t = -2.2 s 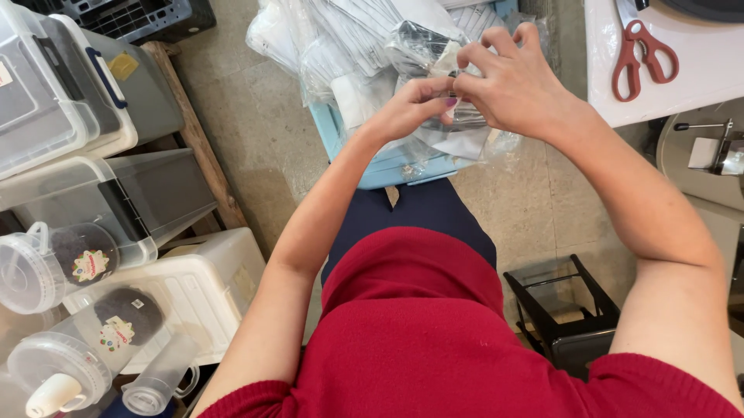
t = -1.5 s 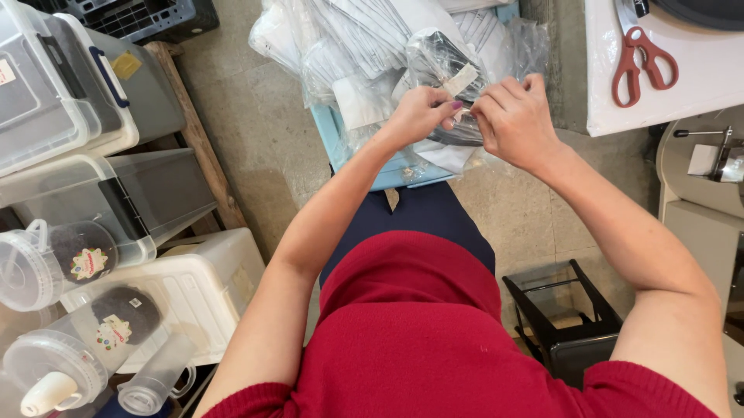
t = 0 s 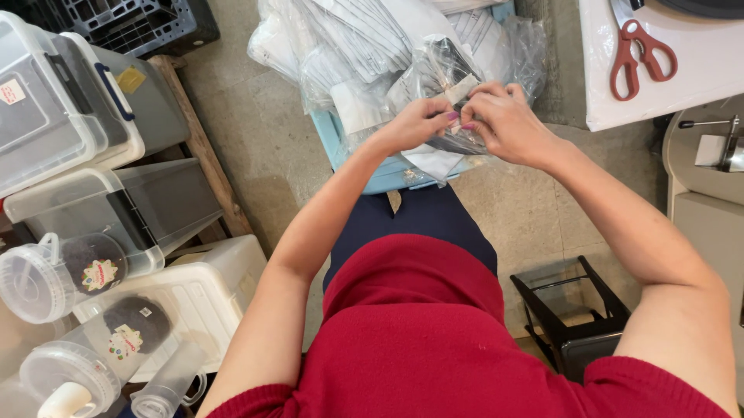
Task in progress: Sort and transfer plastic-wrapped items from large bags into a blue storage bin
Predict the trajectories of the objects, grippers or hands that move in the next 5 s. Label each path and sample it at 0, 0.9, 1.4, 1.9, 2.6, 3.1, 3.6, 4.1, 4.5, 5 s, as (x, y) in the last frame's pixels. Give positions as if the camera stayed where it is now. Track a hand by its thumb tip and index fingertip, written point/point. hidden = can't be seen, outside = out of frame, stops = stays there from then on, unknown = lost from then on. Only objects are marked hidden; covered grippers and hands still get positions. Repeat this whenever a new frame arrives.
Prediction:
taped clear plastic bag of white items: (448, 93) (442, 89) (438, 96) (438, 100) (436, 106) (439, 108) (436, 93) (438, 93) stops
left hand: (452, 118)/(453, 127) (437, 139)/(428, 130) (457, 132)/(438, 122) (447, 136)/(429, 137) (444, 134)/(444, 140) (437, 122)/(440, 131) (440, 117)/(441, 126) (443, 118)/(445, 120) (442, 130)/(440, 132) (454, 132)/(449, 134)
right hand: (466, 124)/(471, 123) (458, 127)/(452, 115) (466, 121)/(461, 112) (451, 135)/(454, 128) (448, 142)/(455, 139) (458, 133)/(460, 134) (458, 76)/(462, 82) (454, 113)/(454, 116) (464, 105)/(464, 107) (476, 102)/(474, 109)

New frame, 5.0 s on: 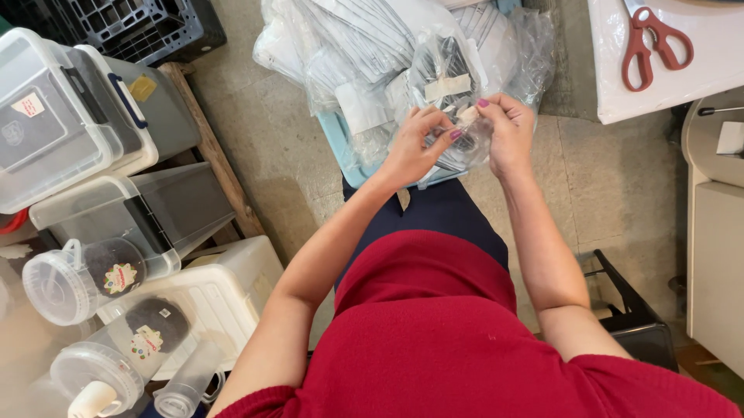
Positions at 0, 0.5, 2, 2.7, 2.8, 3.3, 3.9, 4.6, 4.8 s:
taped clear plastic bag of white items: (448, 95) (456, 105) (399, 120) (407, 115) (408, 116) (415, 117) (419, 101) (418, 74) (416, 67)
left hand: (460, 132)/(455, 134) (464, 151)/(460, 151) (403, 150)/(399, 157) (409, 160)/(406, 162) (411, 178)/(412, 166) (403, 156)/(409, 148) (412, 144)/(400, 151) (408, 138)/(404, 144) (441, 156)/(402, 143)
right hand: (481, 99)/(479, 106) (473, 133)/(476, 139) (411, 154)/(412, 159) (427, 155)/(437, 159) (427, 158)/(439, 162) (428, 172)/(440, 174) (463, 121)/(487, 117) (462, 36)/(476, 35) (431, 63)/(447, 63)

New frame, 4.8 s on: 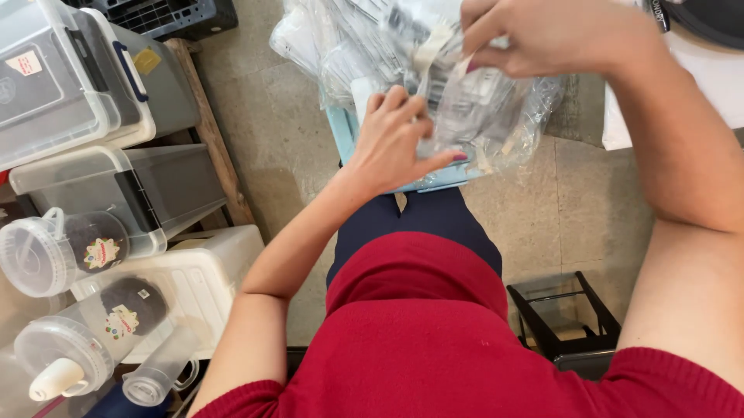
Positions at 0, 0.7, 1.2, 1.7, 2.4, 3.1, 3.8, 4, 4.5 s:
taped clear plastic bag of white items: (448, 70) (450, 88) (452, 80) (486, 55) (416, 70) (411, 74) (414, 72) stops
left hand: (463, 159)/(422, 143) (427, 108)/(451, 115) (455, 80)/(479, 65) (461, 9)/outside (397, 106)/(407, 96) (397, 114)/(403, 109) (411, 113)/(415, 109) (410, 112)/(416, 105) (415, 114)/(406, 107)
right hand: (464, 68)/(479, 70) (422, 160)/(428, 159) (505, 138)/(504, 84) (530, 24)/outside (456, 124)/(459, 115) (446, 106)/(446, 115) (435, 110)/(440, 114) (435, 103)/(440, 108) (426, 102)/(433, 98)

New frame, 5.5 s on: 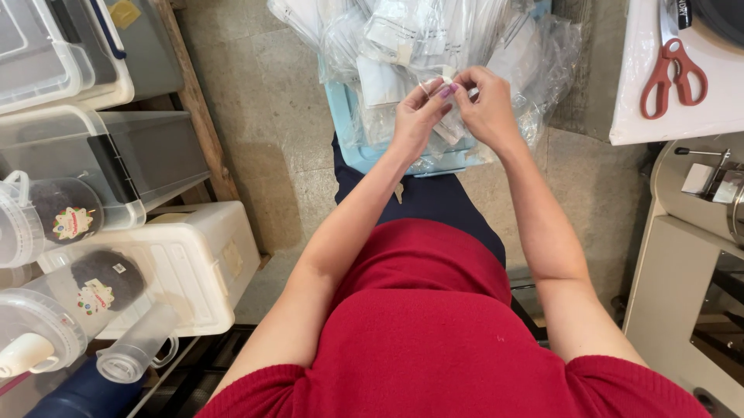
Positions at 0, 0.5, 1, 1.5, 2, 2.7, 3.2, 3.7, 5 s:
taped clear plastic bag of white items: (430, 42) (432, 39) (441, 38) (444, 43) (447, 45) (446, 50) (442, 56) stops
left hand: (444, 92)/(443, 81) (452, 85)/(452, 89) (458, 91)/(453, 99) (467, 95)/(466, 98) (464, 108)/(466, 80) (472, 101)/(468, 95) (450, 106)/(450, 99) (446, 110)/(447, 113) (462, 117)/(451, 109)
right hand: (454, 85)/(452, 92) (465, 84)/(469, 90) (477, 80)/(474, 79) (480, 91)/(474, 89) (471, 104)/(477, 102) (477, 96)/(486, 95) (469, 120)/(478, 105) (477, 125)/(480, 117) (453, 110)/(458, 110)

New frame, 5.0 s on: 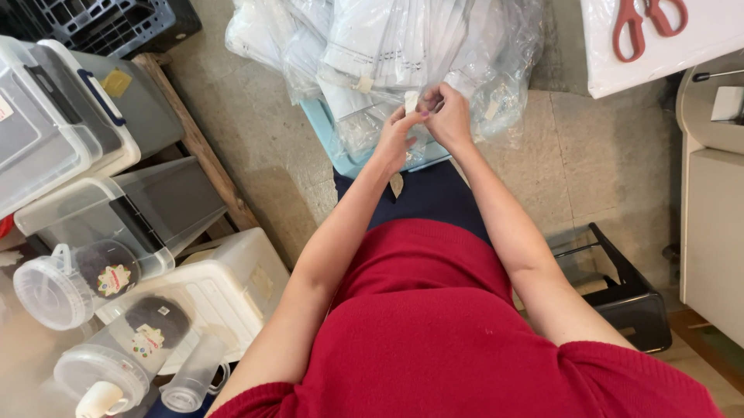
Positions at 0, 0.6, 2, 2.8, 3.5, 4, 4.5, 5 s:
left hand: (427, 110)/(418, 102) (418, 110)/(419, 110) (391, 120)/(379, 117) (412, 95)/(420, 81) (383, 112)/(380, 114) (385, 130)/(380, 123) (407, 131)/(402, 131) (406, 153)/(406, 148)
right hand: (419, 103)/(425, 102) (421, 105)/(425, 102) (427, 84)/(440, 76) (420, 80)/(434, 81) (424, 80)/(432, 85) (401, 107)/(392, 88) (416, 99)/(414, 91) (406, 107)/(409, 110)

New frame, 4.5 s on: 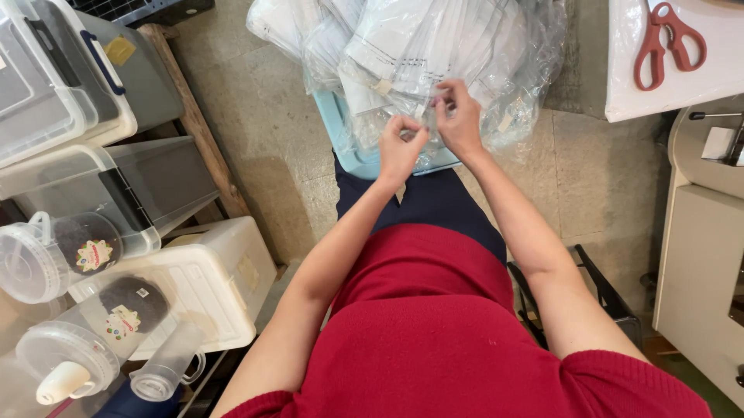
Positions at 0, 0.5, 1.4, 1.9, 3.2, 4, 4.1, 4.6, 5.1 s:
left hand: (423, 130)/(419, 130) (422, 151)/(422, 147) (421, 113)/(419, 112) (424, 111)/(421, 115) (420, 121)/(424, 114) (424, 116)/(428, 117) (422, 115)/(426, 114) (417, 115)/(425, 109) (434, 120)/(441, 111)
right hand: (437, 99)/(436, 91) (425, 107)/(426, 110) (417, 127)/(428, 113) (433, 114)/(432, 114) (423, 140)/(428, 133) (450, 128)/(443, 114) (446, 136)/(435, 118) (426, 139)/(432, 111) (452, 90)/(456, 99)

